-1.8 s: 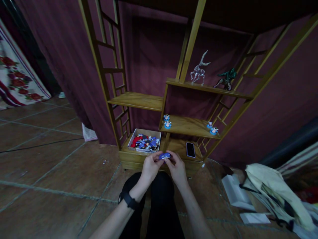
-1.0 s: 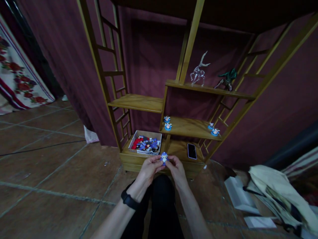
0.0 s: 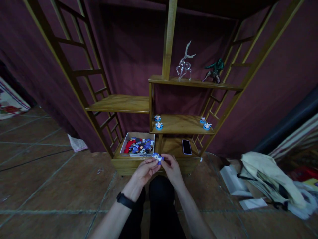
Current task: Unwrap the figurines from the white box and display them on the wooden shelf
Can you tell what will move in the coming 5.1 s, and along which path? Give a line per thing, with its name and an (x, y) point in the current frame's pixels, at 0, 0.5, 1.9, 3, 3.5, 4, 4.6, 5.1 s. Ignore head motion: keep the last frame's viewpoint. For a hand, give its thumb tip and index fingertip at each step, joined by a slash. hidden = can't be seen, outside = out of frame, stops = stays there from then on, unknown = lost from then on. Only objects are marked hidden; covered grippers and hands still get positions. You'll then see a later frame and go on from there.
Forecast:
purple and white figurine: (158, 157) (163, 155) (170, 125) stops
left hand: (159, 162)/(158, 159) (165, 158)/(161, 153) (152, 152)/(151, 148) (135, 156)/(135, 153) (126, 147)/(127, 145) (133, 149)/(135, 146) stops
right hand: (163, 161)/(162, 156) (166, 158)/(165, 152) (171, 127)/(170, 124) (170, 130)/(172, 122) (169, 130)/(173, 122) (150, 152)/(148, 150) (145, 148)/(143, 145) (145, 147)/(145, 146)

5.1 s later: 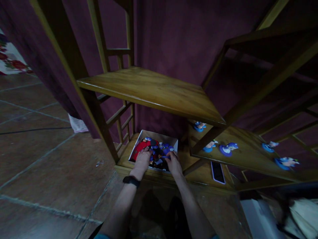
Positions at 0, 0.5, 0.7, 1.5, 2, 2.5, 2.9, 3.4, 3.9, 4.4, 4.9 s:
purple-haired figurine: hidden hidden hidden (163, 157) (169, 151) stops
round purple figurine base: hidden (149, 148) (143, 146) (150, 147) (161, 151) (165, 151) hidden hidden hidden hidden hidden
left hand: (150, 156)/(154, 153) (149, 150)/(148, 146) (143, 148)/(142, 144) (150, 149)/(149, 146) (160, 152)/(160, 149) (164, 154)/(162, 151) (164, 155)/(163, 152) stops
right hand: (166, 158)/(166, 157) (162, 154)/(160, 149) (160, 154)/(158, 153) (166, 156)/(164, 156) (171, 156)/(171, 154) (171, 155)/(172, 152) (169, 155)/(170, 152) (170, 155)/(169, 153) (168, 157)/(169, 153) (167, 158)/(167, 153) (169, 156)/(168, 153)

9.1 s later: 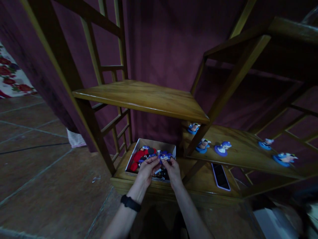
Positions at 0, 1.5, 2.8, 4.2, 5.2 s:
purple-haired figurine: (165, 157) (170, 164) (165, 157) (168, 160) (167, 161)
left hand: (160, 160)/(159, 158) (163, 167)/(166, 165) (165, 163)/(163, 160) (166, 164)/(164, 157) (165, 168)/(163, 165)
right hand: (163, 159)/(163, 156) (166, 164)/(166, 164) (166, 162)/(165, 159) (171, 163)/(171, 155) (170, 167)/(170, 164)

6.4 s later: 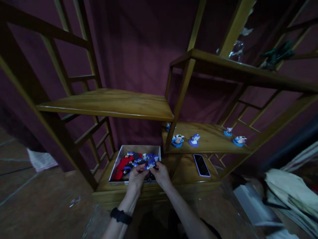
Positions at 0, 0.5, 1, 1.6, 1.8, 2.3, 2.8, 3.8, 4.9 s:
purple-haired figurine: (151, 164) (151, 165) (154, 169) (177, 187) (197, 192) (240, 192) (224, 181) (189, 229) (158, 229)
right hand: (151, 168)/(150, 165) (151, 170)/(149, 164) (154, 174)/(151, 168) (179, 194)/(176, 185) (201, 201)/(195, 184) (247, 202)/(230, 181) (231, 193)/(220, 173) outside/(183, 220) (162, 232)/(159, 223)

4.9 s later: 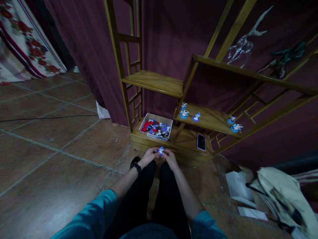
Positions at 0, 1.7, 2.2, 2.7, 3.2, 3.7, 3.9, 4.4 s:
purple and white figurine: (196, 117) (196, 117) (196, 117) (197, 115) (195, 107) (192, 106) (193, 106) (196, 104)
purple-haired figurine: (160, 151) (163, 151) (162, 151) (162, 149) (161, 148) (160, 148) (160, 148) (167, 146)
left hand: (162, 154)/(163, 150) (164, 153)/(163, 150) (163, 153)/(162, 150) (163, 151)/(161, 148) (162, 150)/(160, 148) (161, 150)/(160, 147) (161, 149)/(160, 147) (167, 149)/(165, 147)
right hand: (162, 153)/(162, 151) (162, 153)/(162, 152) (171, 149)/(170, 145) (199, 119)/(202, 113) (194, 108)/(195, 105) (192, 108)/(192, 106) (192, 108)/(192, 106) (187, 139)/(185, 136)

